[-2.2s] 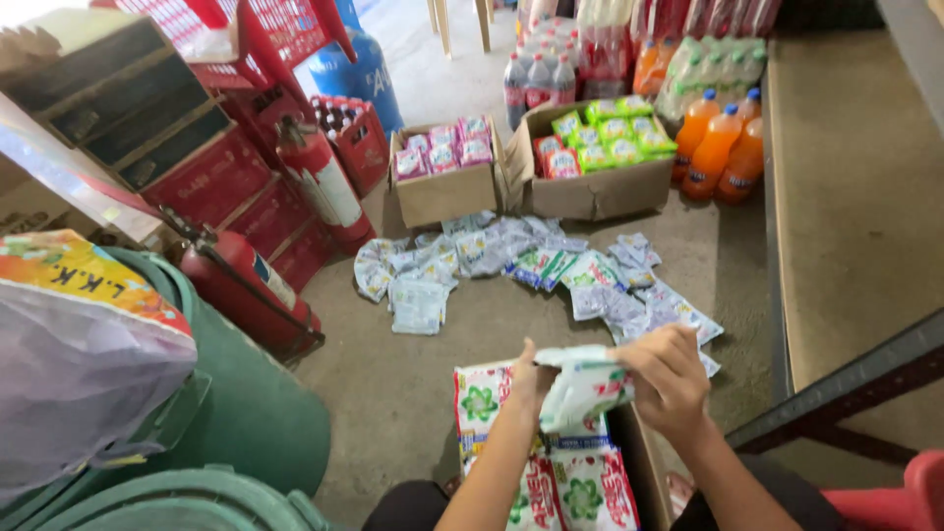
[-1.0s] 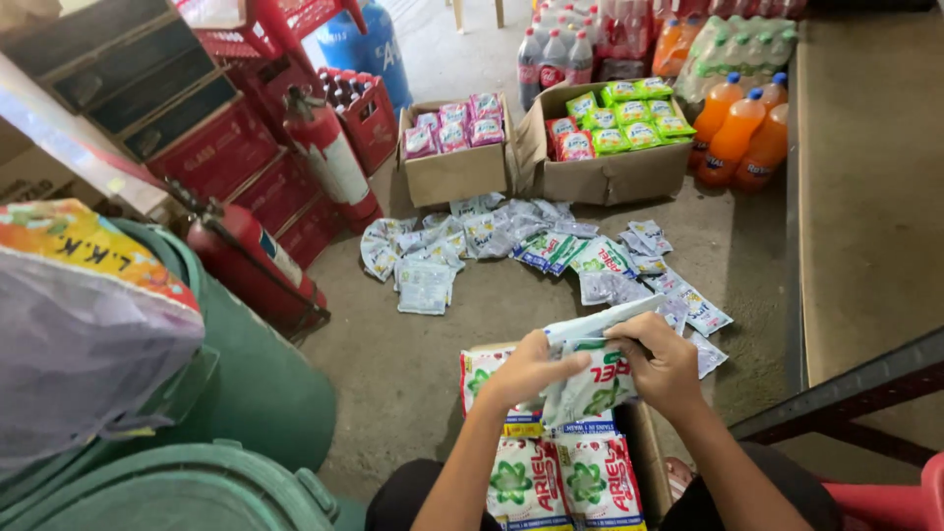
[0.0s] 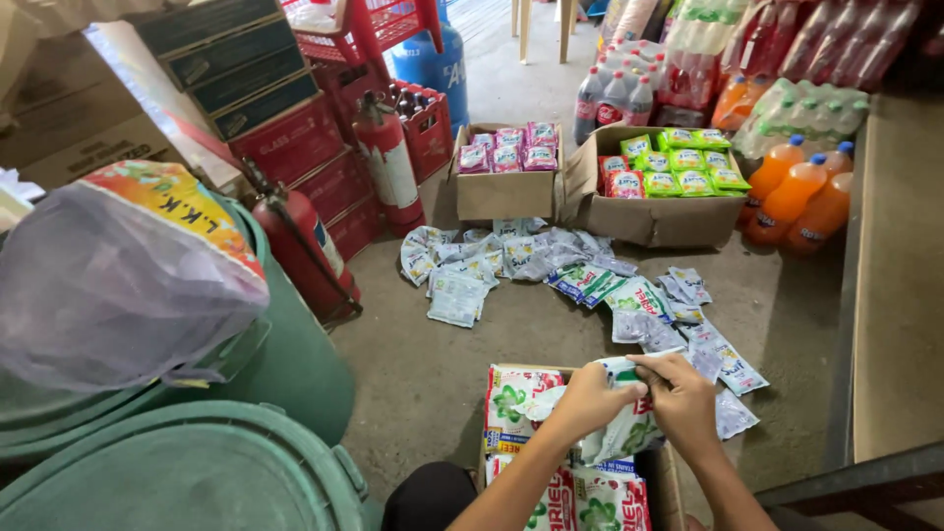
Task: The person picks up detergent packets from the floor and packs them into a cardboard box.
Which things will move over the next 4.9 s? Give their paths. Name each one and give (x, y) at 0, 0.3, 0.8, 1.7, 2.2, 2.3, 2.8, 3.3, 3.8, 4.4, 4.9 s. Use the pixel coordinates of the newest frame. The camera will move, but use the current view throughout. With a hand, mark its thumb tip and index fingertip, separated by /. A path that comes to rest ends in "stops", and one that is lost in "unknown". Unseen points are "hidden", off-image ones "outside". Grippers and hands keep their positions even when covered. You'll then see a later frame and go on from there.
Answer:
green and white Ariel detergent packet strip: (619, 410) (610, 412) (624, 395) (619, 403) (615, 398) (615, 400) (620, 412) (628, 398) (646, 410) (634, 464) (649, 415)
left hand: (641, 389)/(638, 382) (632, 395)/(624, 392) (638, 378)/(628, 374) (633, 383)/(636, 372) (635, 390)/(611, 386) (633, 394)/(603, 391) (636, 388)/(609, 393) (626, 380)/(595, 327) (647, 432)/(629, 374) (629, 444)/(624, 377) (535, 331)/(545, 331)
right hand: (642, 372)/(631, 356) (638, 371)/(632, 359) (644, 368)/(639, 358) (649, 376)/(651, 354) (655, 375)/(648, 357) (649, 379)/(643, 360) (643, 379)/(641, 366) (660, 368)/(662, 368) (674, 372)/(676, 366) (660, 478)/(628, 431) (663, 406)/(644, 384)

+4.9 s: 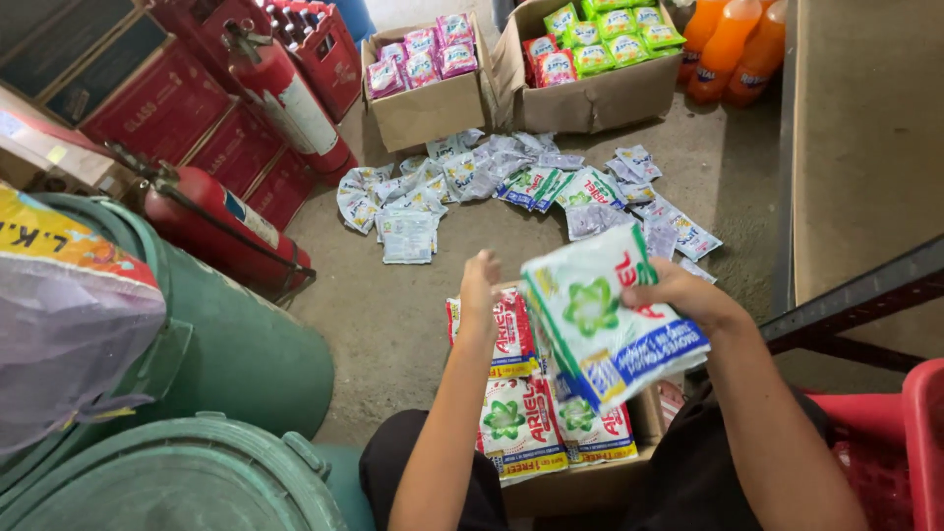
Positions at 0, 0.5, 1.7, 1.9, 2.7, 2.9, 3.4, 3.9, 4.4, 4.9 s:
green and white Ariel detergent packet strip: (612, 314) (583, 285) (589, 286) (580, 279) (568, 272) (563, 272) (577, 280) (591, 295) (581, 321) (566, 318)
left hand: (487, 256)/(501, 252) (534, 266)/(565, 261) (522, 265)/(562, 258) (516, 259)/(555, 251) (501, 259)/(540, 246) (491, 256)/(533, 241) (513, 250)/(556, 248) (577, 292)/(578, 285) (579, 316)/(577, 291) (561, 325)/(557, 304)
right hand: (623, 304)/(604, 285) (603, 269)/(582, 261) (612, 256)/(629, 204) (630, 243)/(622, 226) (625, 260)/(628, 264) (622, 267)/(628, 270) (608, 270)/(590, 280) (617, 288)/(609, 298) (603, 314)/(612, 301) (578, 314)/(598, 291)

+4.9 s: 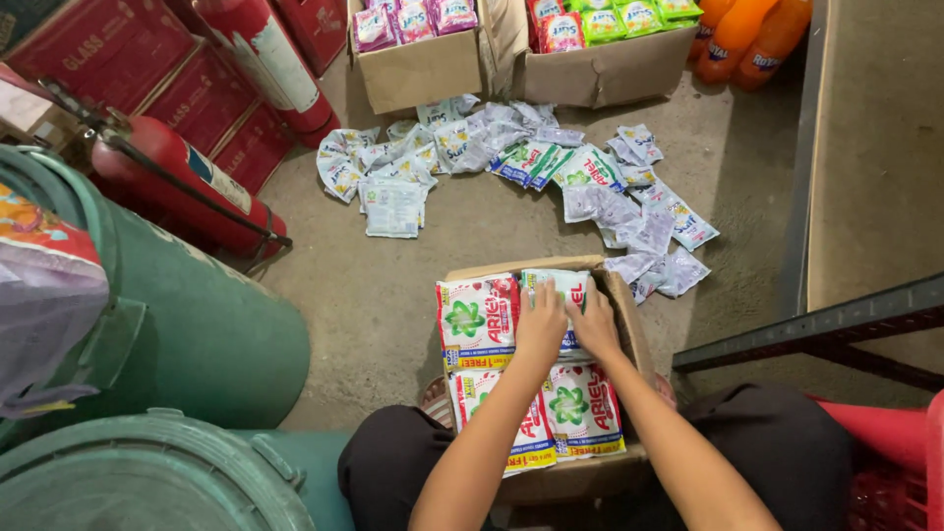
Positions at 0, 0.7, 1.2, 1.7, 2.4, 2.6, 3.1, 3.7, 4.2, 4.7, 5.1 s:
green and white Ariel detergent packet strip: (558, 307) (562, 333) stops
green and white Ariel detergent packet strip: (588, 168) (588, 168) (588, 168) (588, 168) (588, 168) (583, 171) (564, 173) (590, 96) (530, 324) (559, 289) (556, 261)
left hand: (552, 315)/(549, 293) (523, 297)/(502, 269) (521, 291)/(503, 266) (522, 281)/(493, 255) (391, 316)/(384, 313) (387, 306)/(373, 312) (388, 278)/(377, 277) (494, 228)/(557, 240) (456, 250)/(527, 236) (526, 288)/(553, 261) (543, 276)/(552, 258)
right hand: (570, 303)/(592, 279) (529, 331)/(523, 295) (531, 331)/(526, 292) (529, 320)/(525, 280) (606, 203)/(613, 191) (584, 199)/(618, 173) (568, 201)/(583, 202) (576, 58)/(636, 32) (542, 388)/(567, 360) (580, 311)/(576, 280) (597, 288)/(586, 262)

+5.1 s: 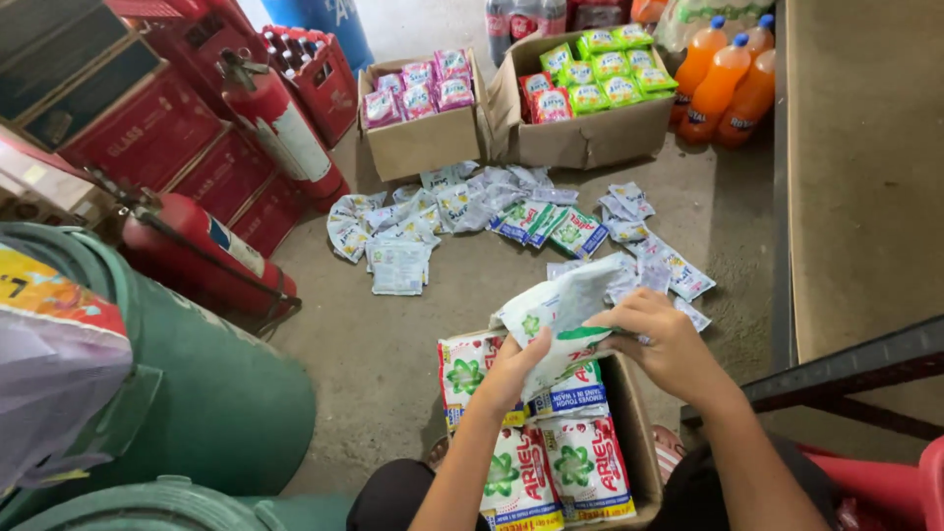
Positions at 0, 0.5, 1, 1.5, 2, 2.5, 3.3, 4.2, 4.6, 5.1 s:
green and white Ariel detergent packet strip: (563, 322) (584, 330) (585, 324) (586, 335) (590, 343) (580, 357) (556, 375) (587, 374) (599, 361) (590, 407)
left hand: (550, 335)/(558, 315) (582, 379)/(587, 325) (607, 398)/(596, 336) (603, 402)/(604, 350) (596, 364)/(589, 338) (525, 317)/(561, 325) (510, 317)/(535, 301) (598, 387)/(599, 359) (487, 298)/(539, 333) (512, 299)/(572, 316)
right hand: (605, 348)/(593, 322) (624, 355)/(619, 298) (625, 361)/(606, 307) (623, 357)/(609, 336) (626, 330)/(628, 322) (647, 357)/(640, 353) (645, 424)/(640, 417) (625, 350)/(624, 339) (637, 343)/(634, 333) (657, 464)/(651, 450)

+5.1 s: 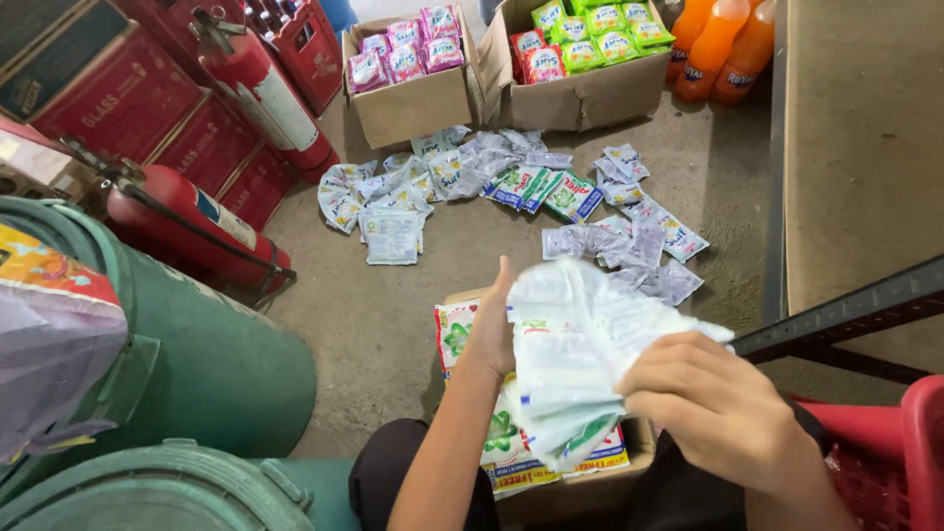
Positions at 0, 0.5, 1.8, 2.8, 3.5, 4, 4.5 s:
green and white Ariel detergent packet strip: (583, 354) (521, 353) (583, 297) (583, 317) (606, 378) (596, 382) (593, 400)
left hand: (507, 259)/(567, 274) (440, 254)/(525, 226) (536, 288)/(553, 272) (538, 279)/(559, 275) (594, 363)/(576, 334) (582, 381)/(543, 349) (584, 413)/(538, 379)
right hand: (649, 404)/(642, 389) (622, 409)/(621, 399) (633, 248)/(629, 252) (602, 273)/(585, 284) (616, 342)/(600, 348) (606, 342)/(617, 360) (598, 364)/(619, 378)

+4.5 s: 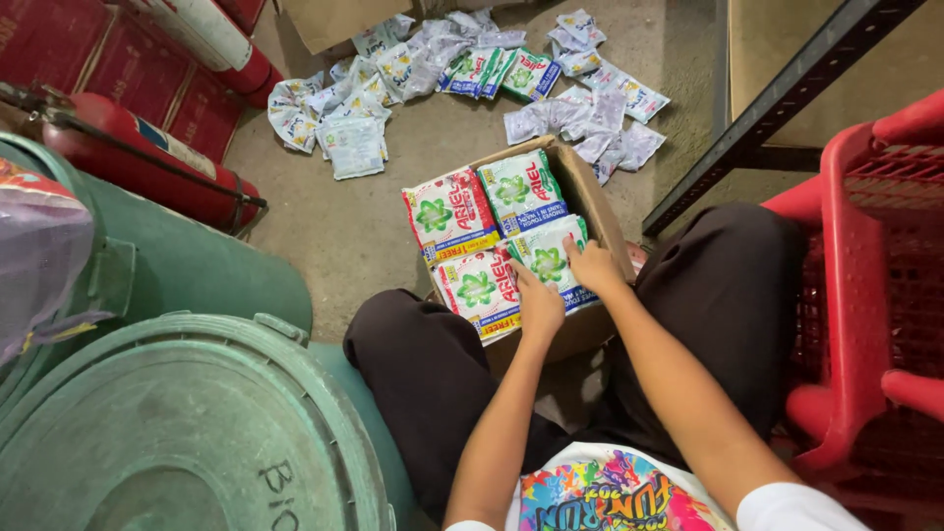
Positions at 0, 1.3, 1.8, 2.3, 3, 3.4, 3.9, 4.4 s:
left hand: (554, 283)/(507, 260) (582, 309)/(553, 262) (575, 290)/(559, 245) (563, 283)/(547, 247) (557, 284)/(546, 251) (514, 278)/(493, 254) (491, 223)/(466, 203) (481, 190)/(471, 157)
right hand: (566, 241)/(588, 254) (592, 238)/(597, 237) (553, 253)/(545, 228) (546, 256)/(542, 228) (548, 255)/(540, 231) (535, 278)/(534, 244) (525, 227)/(521, 199) (509, 213)/(495, 169)

